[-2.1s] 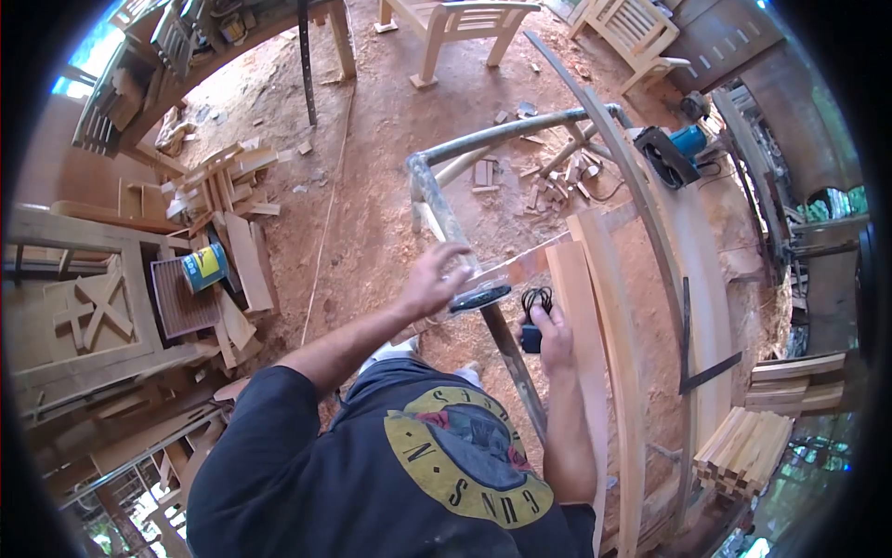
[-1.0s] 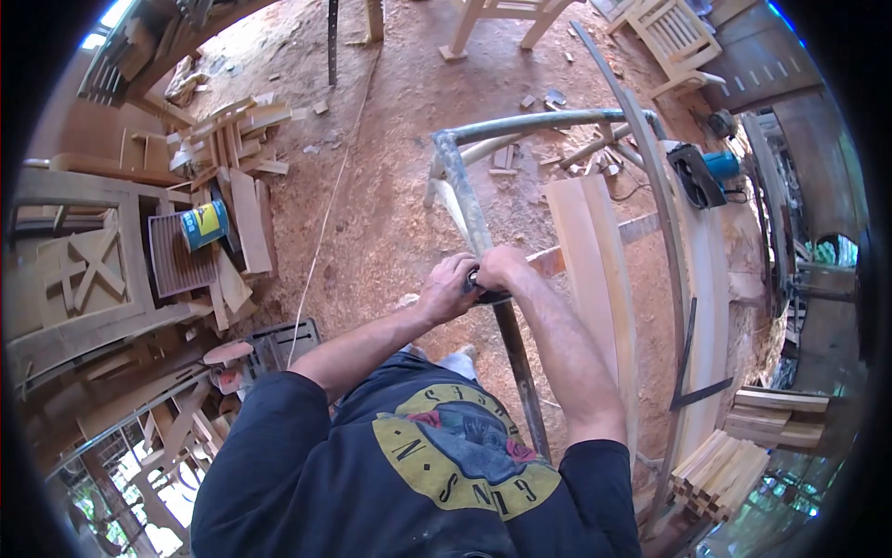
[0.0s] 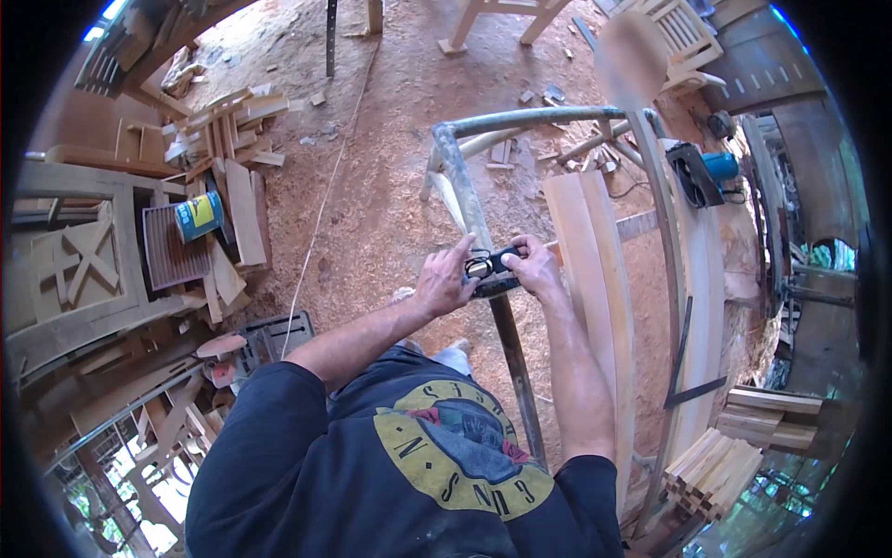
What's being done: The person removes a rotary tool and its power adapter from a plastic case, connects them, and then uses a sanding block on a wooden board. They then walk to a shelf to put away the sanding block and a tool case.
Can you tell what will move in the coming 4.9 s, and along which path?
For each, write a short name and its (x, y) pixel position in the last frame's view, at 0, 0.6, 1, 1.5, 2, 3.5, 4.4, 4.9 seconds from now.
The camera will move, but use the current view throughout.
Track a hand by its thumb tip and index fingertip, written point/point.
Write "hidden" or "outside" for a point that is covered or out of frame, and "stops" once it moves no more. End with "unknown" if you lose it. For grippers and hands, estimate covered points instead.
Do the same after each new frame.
black power adapter with coiled cord: (499, 261) (499, 262) (502, 263) (503, 262) (527, 292) outside (614, 528) (628, 520)
black rotary tool in clear plastic tray: (492, 286) (492, 286) (495, 287) (489, 287) (514, 324) outside (601, 540) (618, 532)
left hand: (477, 281)/(472, 245) (480, 282)/(488, 265) (482, 272)/(484, 253) (488, 274)/(493, 251) (517, 308)/(526, 302) outside (614, 533)/(607, 527) (627, 526)/(620, 520)
right hand: (506, 258)/(514, 244) (514, 257)/(528, 248) (512, 261)/(519, 255) (519, 284)/(521, 276) (547, 317)/(545, 301) (467, 551)/(464, 547) (597, 557)/(599, 555) (666, 508)/(667, 504)

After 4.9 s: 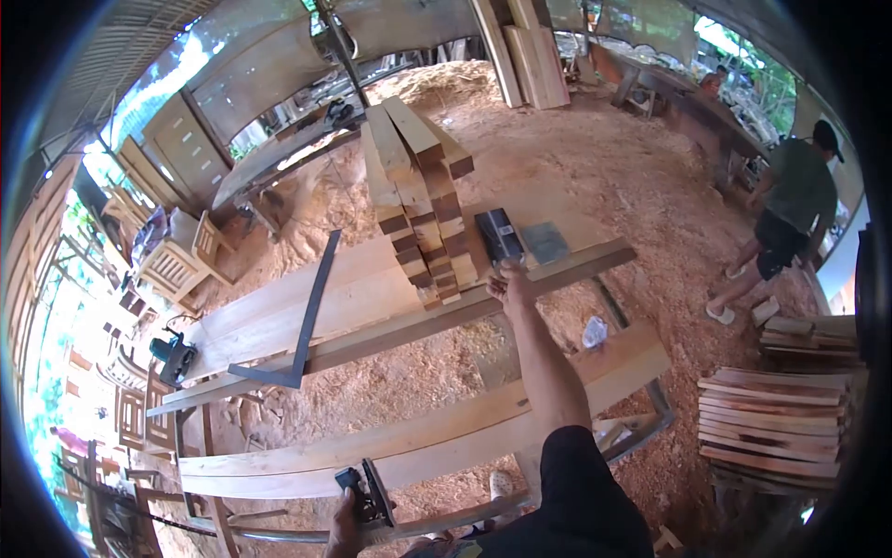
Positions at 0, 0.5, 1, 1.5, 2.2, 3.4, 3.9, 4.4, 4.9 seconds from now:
black power adapter with coiled cord: (348, 481) (332, 497) (296, 507) (268, 500) (294, 462) (290, 468) (308, 478) (339, 474) (383, 493)
black rotary tool in clear plastic tray: (375, 495) (359, 509) (320, 521) (291, 517) (315, 481) (317, 480) (332, 488) (364, 487) (405, 503)
black cardboard tool box: (499, 237) (518, 237) (481, 376) (366, 471) (348, 481) (288, 491) (288, 491) (288, 491) (316, 482)
left hand: (348, 488)/(368, 484) (331, 505)/(348, 497) (293, 514)/(315, 513) (265, 509)/(283, 500) (291, 466)/(311, 468) (296, 475)/(305, 470) (318, 490)/(323, 479) (310, 498)/(294, 473) (356, 489)/(347, 474)
right hand: (502, 267)/(502, 261) (535, 255)/(540, 251) (492, 424)/(501, 411) (383, 492)/(390, 485) (380, 503)/(375, 495) (330, 498)/(336, 475) (329, 503)/(330, 488) (359, 502)/(360, 486) (404, 519)/(404, 505)

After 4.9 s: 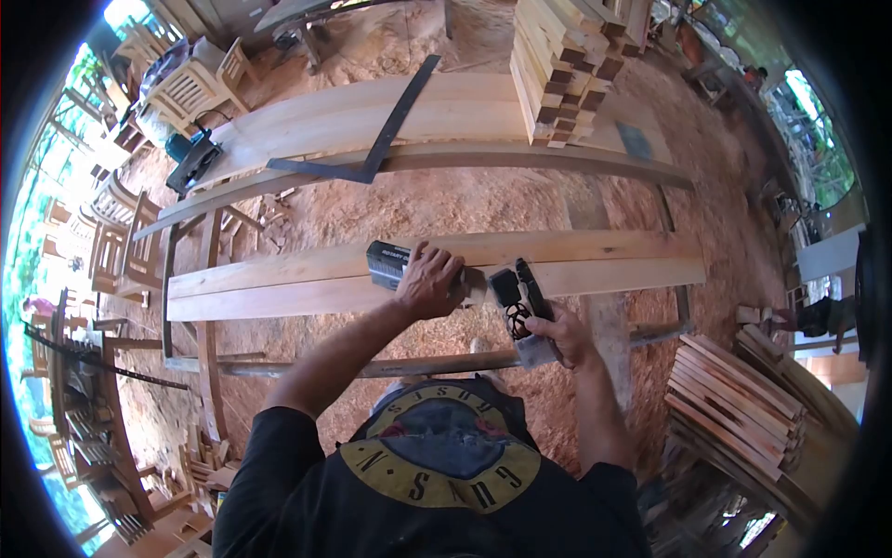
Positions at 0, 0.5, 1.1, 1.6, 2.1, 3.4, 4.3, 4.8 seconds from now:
black power adapter with coiled cord: (506, 289) (509, 298) (513, 291) (493, 311) (478, 299) (474, 298) hidden hidden
black rotary tool in clear plastic tray: (531, 303) (533, 314) (537, 303) (519, 304) (504, 290) (497, 297) (478, 290) (473, 290)
left hand: (464, 286)/(461, 265) (480, 257)/(476, 244) (451, 301)/(463, 283) (451, 309)/(457, 305) (444, 311)/(449, 309) (452, 313)/(459, 309) (455, 313)/(461, 310) (451, 314)/(464, 297)
right hand: (530, 320)/(523, 308) (530, 330)/(523, 319) (535, 319)/(528, 310) (527, 321)/(512, 306) (514, 303)/(502, 299) (523, 299)/(519, 291) (486, 289)/(485, 283) (473, 291)/(479, 291)

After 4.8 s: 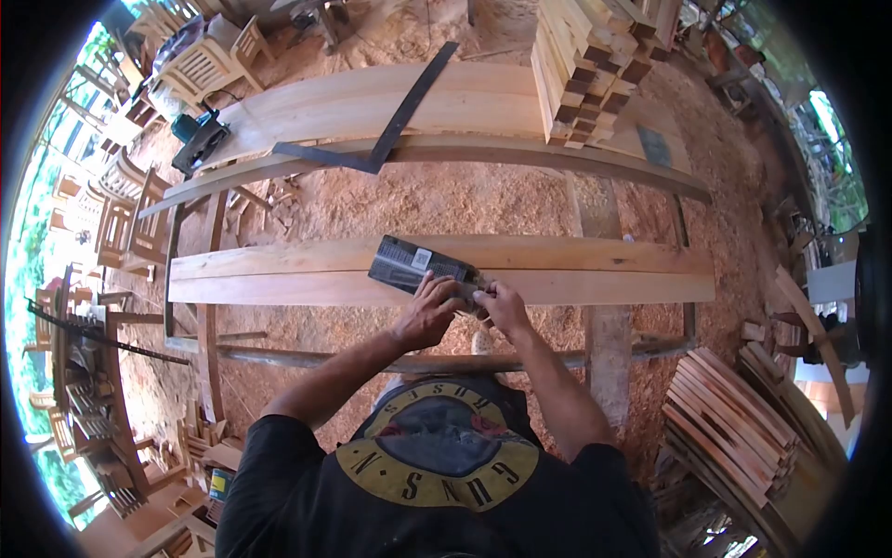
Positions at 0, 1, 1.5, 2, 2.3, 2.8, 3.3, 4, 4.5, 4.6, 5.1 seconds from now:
left hand: (450, 318)/(464, 303) (445, 311)/(451, 259) (440, 309)/(443, 254) (441, 308)/(441, 255) (440, 307)/(441, 255) (441, 309)/(439, 255) (447, 310)/(453, 261) (463, 306)/(466, 264) (465, 310)/(463, 261) (465, 309)/(463, 259) (455, 314)/(464, 260)
right hand: (474, 296)/(481, 296) (484, 300)/(483, 282) (500, 279)/(504, 270) (482, 294)/(480, 283) (463, 293)/(463, 286) (491, 278)/(489, 270) (485, 281)/(489, 278) (483, 284)/(488, 281) (486, 286)/(491, 284) (485, 286)/(490, 282) (473, 288)/(476, 283)

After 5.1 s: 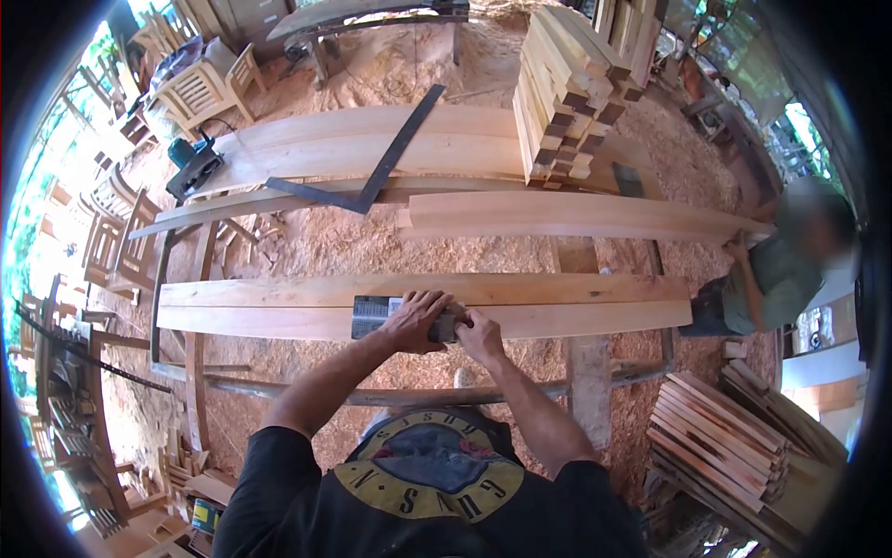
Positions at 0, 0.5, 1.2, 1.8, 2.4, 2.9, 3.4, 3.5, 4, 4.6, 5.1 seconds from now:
black cardboard tool box: (400, 318) (395, 318) (433, 284) (428, 292) (437, 287) (426, 291) (423, 298) (423, 301) (420, 305) stops
left hand: (442, 348)/(450, 297) (446, 342)/(452, 302) (459, 300)/(447, 267) (458, 296)/(456, 270) (452, 298)/(454, 275) (419, 276)/(420, 263) (409, 243)/(415, 244) (413, 257)/(415, 255) (407, 273)/(409, 261) (409, 294)/(408, 269) (407, 298)/(405, 267)
right hand: (458, 324)/(461, 319) (449, 324)/(447, 319) (417, 321)/(438, 300) (431, 305)/(448, 285) (441, 300)/(464, 273) (443, 309)/(451, 272) (444, 312)/(447, 278) (443, 313)/(454, 277) (448, 288)/(451, 272) (448, 291)/(440, 277) (446, 287)/(442, 277)

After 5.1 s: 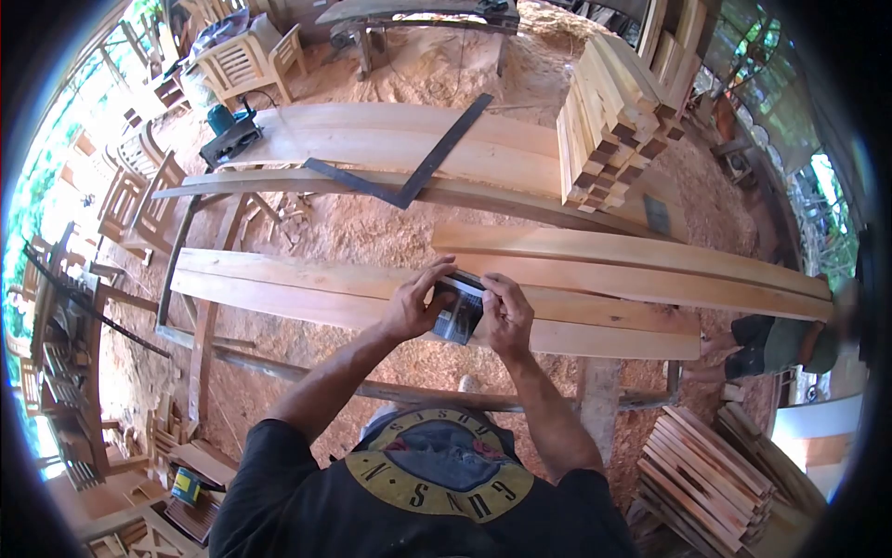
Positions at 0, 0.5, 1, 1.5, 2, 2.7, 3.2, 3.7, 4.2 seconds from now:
left hand: (449, 296)/(452, 266) (449, 300)/(447, 267) (458, 308)/(463, 291) (457, 310)/(468, 291) (455, 311)/(462, 299) (455, 308)/(458, 300) (453, 308)/(458, 300) (456, 308)/(460, 296) (457, 293)/(462, 278)
right hand: (489, 291)/(487, 281) (487, 291)/(487, 281) (485, 294)/(488, 285) (484, 291)/(479, 279) (485, 296)/(475, 277) (500, 305)/(481, 282) (490, 311)/(483, 289) (482, 309)/(480, 296) (476, 315)/(487, 298)

